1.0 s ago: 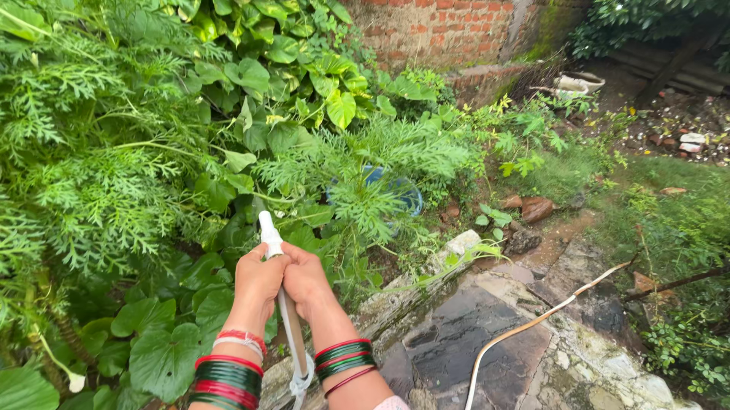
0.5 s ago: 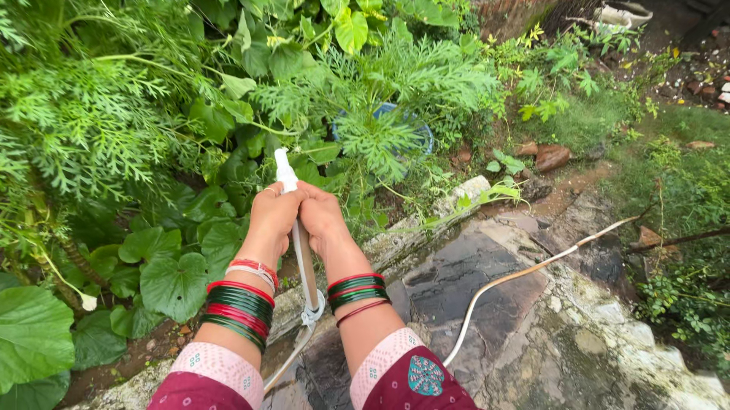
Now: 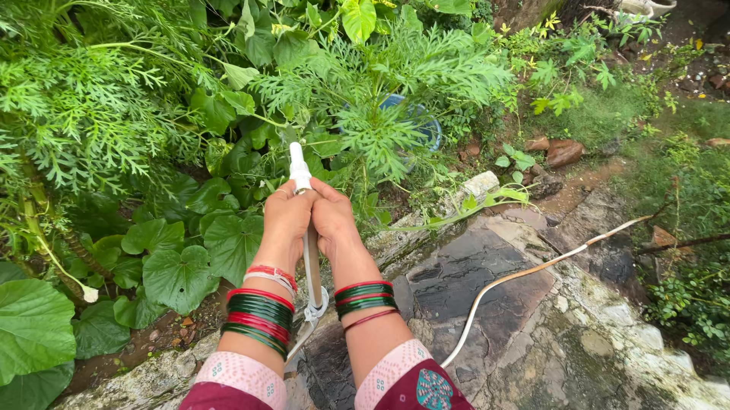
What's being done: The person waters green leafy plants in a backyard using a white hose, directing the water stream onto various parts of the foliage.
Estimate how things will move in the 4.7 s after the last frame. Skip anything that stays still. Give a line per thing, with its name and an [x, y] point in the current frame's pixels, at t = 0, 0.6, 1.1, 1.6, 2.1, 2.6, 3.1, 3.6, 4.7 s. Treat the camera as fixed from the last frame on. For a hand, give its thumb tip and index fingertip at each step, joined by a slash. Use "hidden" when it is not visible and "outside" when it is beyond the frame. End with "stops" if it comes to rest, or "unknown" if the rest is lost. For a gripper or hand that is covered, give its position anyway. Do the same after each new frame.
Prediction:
white hose with nozzle: [306, 214] [310, 213] [312, 209] [315, 207] [306, 205] [287, 207] [283, 199] [248, 206] [69, 235]
left hand: [315, 190]/[311, 179] [321, 197]/[319, 185] [320, 196]/[318, 183] [321, 194]/[319, 182] [315, 193]/[309, 179] [296, 190]/[265, 183] [262, 171]/[215, 167] [217, 163]/[182, 154] outside
right hand: [310, 198]/[310, 179] [314, 204]/[314, 184] [314, 205]/[314, 183] [317, 204]/[319, 183] [310, 200]/[309, 179] [291, 196]/[280, 180] [286, 203]/[278, 177] [256, 211]/[247, 180] [77, 246]/[59, 209]

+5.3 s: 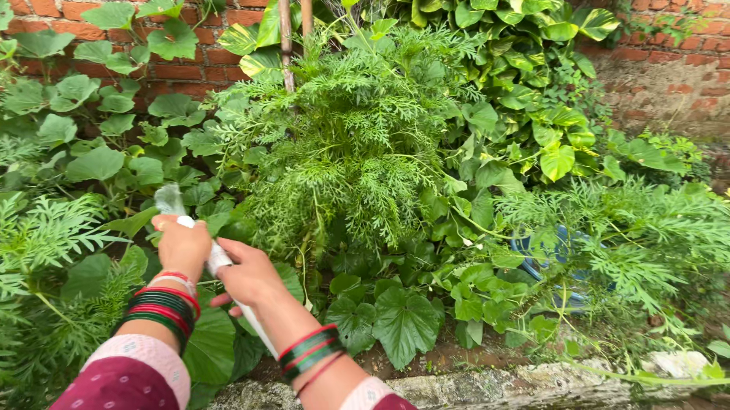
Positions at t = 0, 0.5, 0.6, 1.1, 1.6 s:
white hose with nozzle: [219, 264] [198, 247] [203, 241] [219, 235] [188, 232]
left hand: [199, 226]/[173, 224] [179, 214]/[152, 216] [187, 210]/[162, 209] [201, 206]/[174, 204] [171, 204]/[141, 203]
right hand: [220, 273]/[220, 240] [199, 243]/[188, 221] [206, 238]/[192, 213] [227, 232]/[215, 208] [199, 228]/[186, 204]

